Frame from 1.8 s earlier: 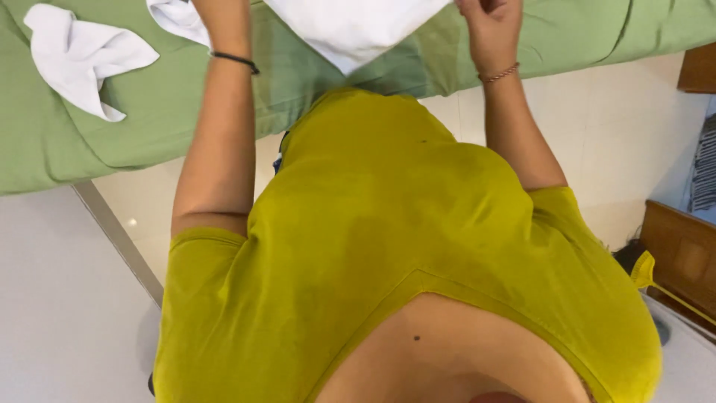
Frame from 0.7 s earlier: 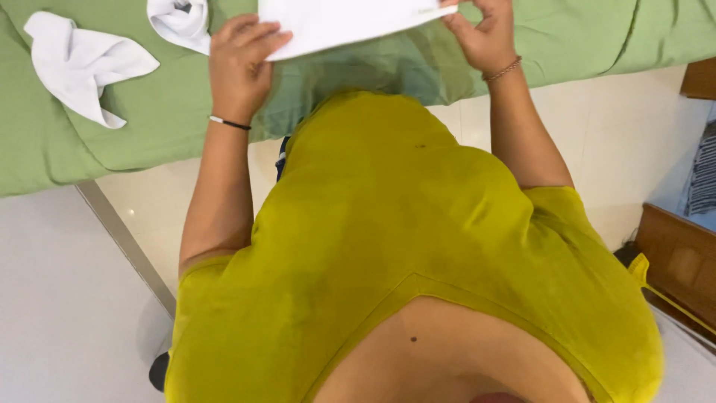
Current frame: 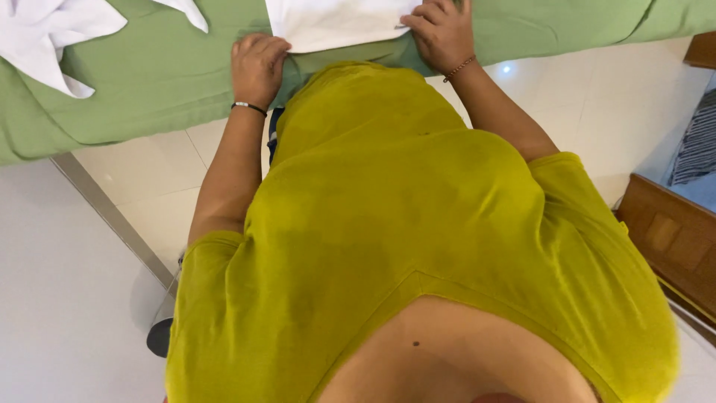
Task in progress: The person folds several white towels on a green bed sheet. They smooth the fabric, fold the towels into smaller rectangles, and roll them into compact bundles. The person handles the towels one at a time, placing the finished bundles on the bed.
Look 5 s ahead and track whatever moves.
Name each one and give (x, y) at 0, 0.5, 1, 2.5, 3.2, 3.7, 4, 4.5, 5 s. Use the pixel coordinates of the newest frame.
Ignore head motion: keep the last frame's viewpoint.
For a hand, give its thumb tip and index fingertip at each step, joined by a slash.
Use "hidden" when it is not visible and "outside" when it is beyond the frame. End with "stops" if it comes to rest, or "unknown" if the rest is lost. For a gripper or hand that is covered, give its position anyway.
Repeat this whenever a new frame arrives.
white towel: (341, 22) (344, 27) (347, 20) outside outside outside outside outside outside
left hand: (283, 51)/(285, 49) (284, 55)/(286, 52) (280, 40)/(282, 36) (278, 18)/outside (278, 0)/outside outside outside (291, 3)/outside outside
right hand: (416, 31)/(407, 23) (426, 26)/(416, 26) (423, 14)/(427, 13) unknown

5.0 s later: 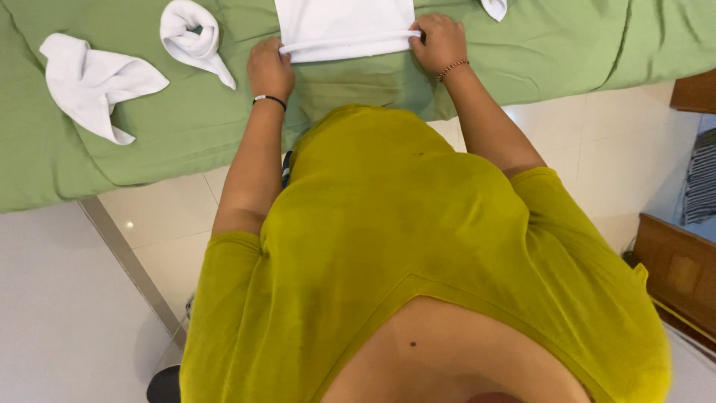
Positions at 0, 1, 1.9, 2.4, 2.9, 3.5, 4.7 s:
white towel: (346, 28) (353, 29) (352, 22) (352, 19) (353, 21) (353, 23) (359, 18)
left hand: (286, 55)/(282, 51) (290, 60)/(304, 34) (288, 48)/(287, 37) (295, 53)/(288, 44) (290, 58)/(290, 46) (294, 51)/(285, 47) (306, 42)/(298, 38)
right hand: (412, 39)/(414, 34) (418, 36)/(413, 10) (429, 31)/(425, 24) (428, 34)/(426, 27) (428, 39)/(424, 32) (422, 29)/(425, 20) (419, 30)/(425, 22)

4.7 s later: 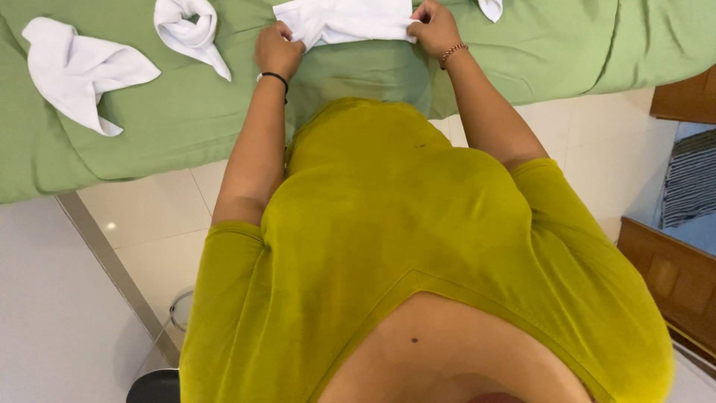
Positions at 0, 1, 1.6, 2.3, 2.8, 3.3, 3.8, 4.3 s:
white towel: (349, 20) (346, 26) (346, 31) (342, 37) (337, 48) (362, 46) (365, 45) outside
left hand: (297, 45)/(288, 41) (283, 44)/(279, 30) (282, 51)/(283, 41) (287, 52)/(279, 43) (301, 55)/(292, 45) (365, 48)/(361, 39) (359, 42)/(358, 33) outside
right hand: (409, 30)/(414, 23) (413, 23)/(416, 15) (416, 27)/(411, 15) (402, 20)/(413, 15) (372, 44)/(369, 32) (373, 43)/(374, 35) (372, 53)/(378, 38) (359, 7)/outside

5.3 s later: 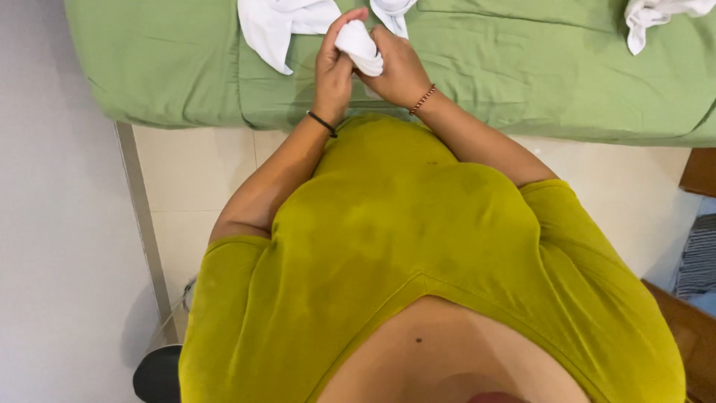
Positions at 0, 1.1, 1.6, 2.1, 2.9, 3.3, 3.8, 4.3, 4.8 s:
white towel: (359, 47) (405, 28) outside outside outside outside outside outside (357, 72)
left hand: (351, 43)/(355, 10) (346, 27)/(350, 17) (406, 14)/(409, 11) (384, 11)/outside (374, 8)/outside (370, 9)/outside (366, 10)/outside (371, 5)/outside (333, 15)/outside
right hand: (352, 69)/(369, 48) (386, 103)/(382, 84) (406, 41)/(407, 28) (399, 0)/outside outside outside outside (391, 11)/outside (408, 21)/outside

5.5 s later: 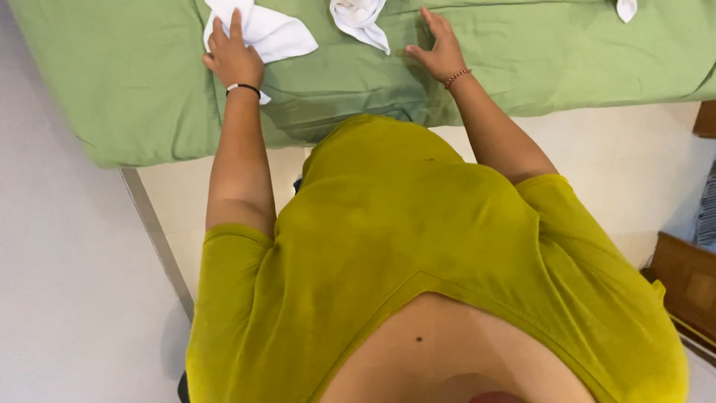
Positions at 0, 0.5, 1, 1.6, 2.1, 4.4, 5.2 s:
white towel: (257, 36) (240, 92) (388, 182) (550, 168) (544, 102) (520, 108) (483, 109)
left hand: (246, 46)/(233, 6) (226, 97)/(218, 97) (380, 165)/(370, 164) (452, 136)/(447, 129) unknown
right hand: (407, 52)/(422, 6) (406, 82)/(405, 55) (401, 172)/(390, 135) (573, 128)/(568, 123) (597, 108)/(599, 102) (569, 89)/(571, 79) (538, 95)/(537, 90)

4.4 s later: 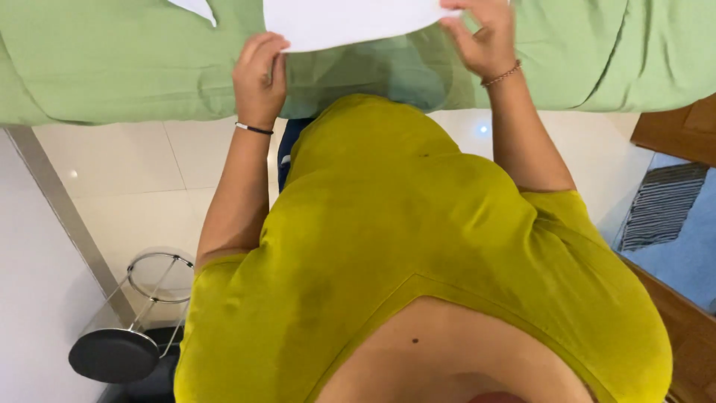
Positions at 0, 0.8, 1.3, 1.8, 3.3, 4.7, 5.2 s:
white towel: (352, 20) (350, 37) (351, 33) (351, 34) (342, 24) (344, 18) (347, 18)
left hand: (279, 51)/(282, 43) (289, 58)/(287, 53) (290, 46)/(283, 44) (294, 50)/(284, 31) (277, 32)/(275, 24) (273, 30)/(275, 14) (274, 41)/(275, 18)
right hand: (436, 25)/(434, 11) (423, 38)/(423, 33) (417, 35)/(423, 33) (414, 40)/(422, 21) (412, 16)/(427, 20) (423, 18)/(421, 14) (428, 22)/(425, 12)

